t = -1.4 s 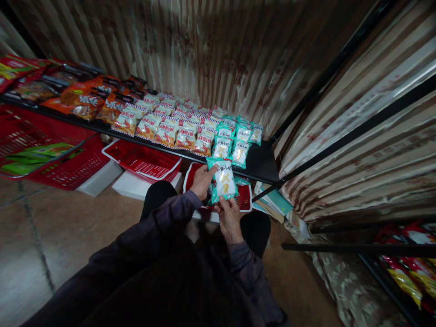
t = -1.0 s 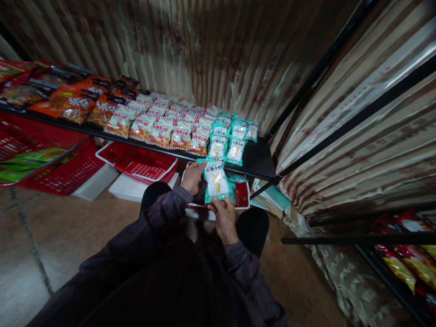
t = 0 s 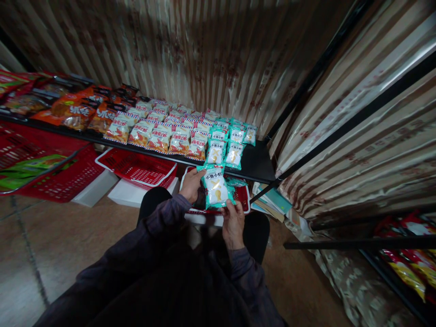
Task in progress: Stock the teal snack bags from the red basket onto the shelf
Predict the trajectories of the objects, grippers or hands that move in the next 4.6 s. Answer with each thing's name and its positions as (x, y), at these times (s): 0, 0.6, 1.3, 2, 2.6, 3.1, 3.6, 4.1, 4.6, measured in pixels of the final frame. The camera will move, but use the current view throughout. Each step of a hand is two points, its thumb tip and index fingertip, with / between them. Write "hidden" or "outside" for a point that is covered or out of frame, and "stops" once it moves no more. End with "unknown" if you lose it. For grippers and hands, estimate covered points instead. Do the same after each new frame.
left hand: (209, 170)/(207, 170) (212, 168)/(208, 171) (210, 171)/(209, 172) (211, 171)/(210, 173) (209, 174)/(206, 173) (212, 168)/(215, 175) (216, 171)/(212, 175) (213, 169)/(212, 171) (211, 169)/(210, 171)
right hand: (228, 200)/(231, 204) (229, 200)/(232, 202) (229, 202)/(234, 201) (230, 202)/(234, 202) (226, 204)/(227, 203) (218, 208)/(211, 205) (211, 210)/(204, 208) (210, 212)/(206, 207) (228, 203)/(230, 200)

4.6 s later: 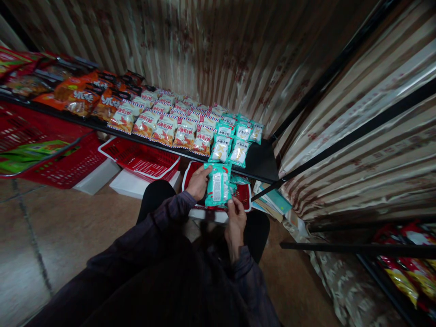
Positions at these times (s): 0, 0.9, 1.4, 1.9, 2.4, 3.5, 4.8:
teal and white snack bag: (217, 184) (218, 190) (222, 196) (226, 189) (223, 185) (217, 181) (221, 181)
left hand: (216, 165)/(215, 167) (221, 172)/(219, 173) (226, 176)/(225, 178) (226, 190)/(227, 185) (219, 183)/(221, 182) (216, 179)/(216, 176) (220, 183)/(219, 175)
right hand: (230, 201)/(232, 198) (238, 192)/(235, 188) (240, 178)/(239, 180) (244, 173)/(244, 177) (242, 171)/(238, 175) (230, 192)/(231, 188) (226, 195)/(227, 182)

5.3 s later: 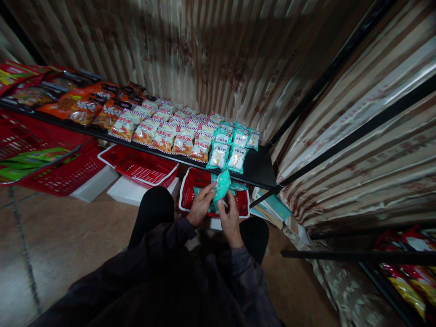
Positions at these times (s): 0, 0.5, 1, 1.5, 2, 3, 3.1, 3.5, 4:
teal and white snack bag: (221, 186) (226, 189) (229, 190) (228, 191) (226, 192) (222, 197) stops
left hand: (216, 190)/(217, 184) (217, 192)/(218, 186) (220, 196)/(215, 196) (218, 200)/(213, 196) (220, 192)/(217, 187) (218, 202)/(217, 191) (217, 203)/(217, 193) (217, 206)/(218, 195) (222, 205)/(220, 197)

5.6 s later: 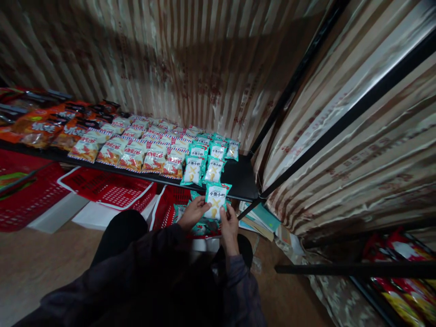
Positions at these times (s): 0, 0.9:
teal and white snack bag: (216, 201) (235, 181)
left hand: (215, 204)/(211, 200) (232, 183)/(228, 180)
right hand: (222, 208)/(223, 202) (239, 191)/(241, 187)

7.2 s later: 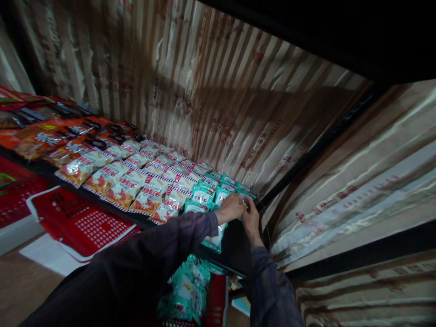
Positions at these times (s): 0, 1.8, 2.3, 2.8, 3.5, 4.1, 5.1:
teal and white snack bag: (240, 201) (223, 180) (220, 179) (226, 179) stops
left hand: (241, 204)/(243, 202) (220, 175)/(222, 177) (218, 172)/(219, 173) (219, 173)/(221, 174) (220, 194)/(222, 189) (201, 232)/(205, 214) (197, 234)/(202, 215)
right hand: (242, 201)/(243, 194) (223, 172)/(222, 175) (220, 174)/(219, 177) unknown

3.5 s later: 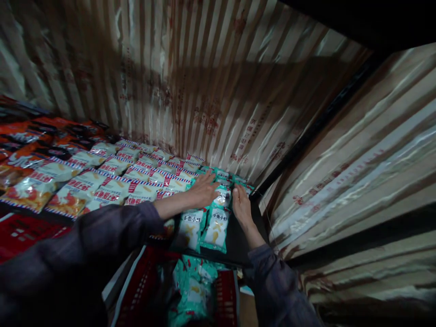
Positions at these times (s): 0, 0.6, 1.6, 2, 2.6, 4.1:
left hand: (217, 192)/(218, 186) (202, 236)/(204, 216) (198, 238)/(200, 218) (198, 239)/(200, 219) (198, 238)/(199, 217) (215, 196)/(212, 184)
right hand: (235, 189)/(233, 185) (215, 216)/(219, 203) (211, 223)/(222, 210) (223, 217)/(233, 206) (220, 219)/(231, 207) (227, 191)/(232, 187)

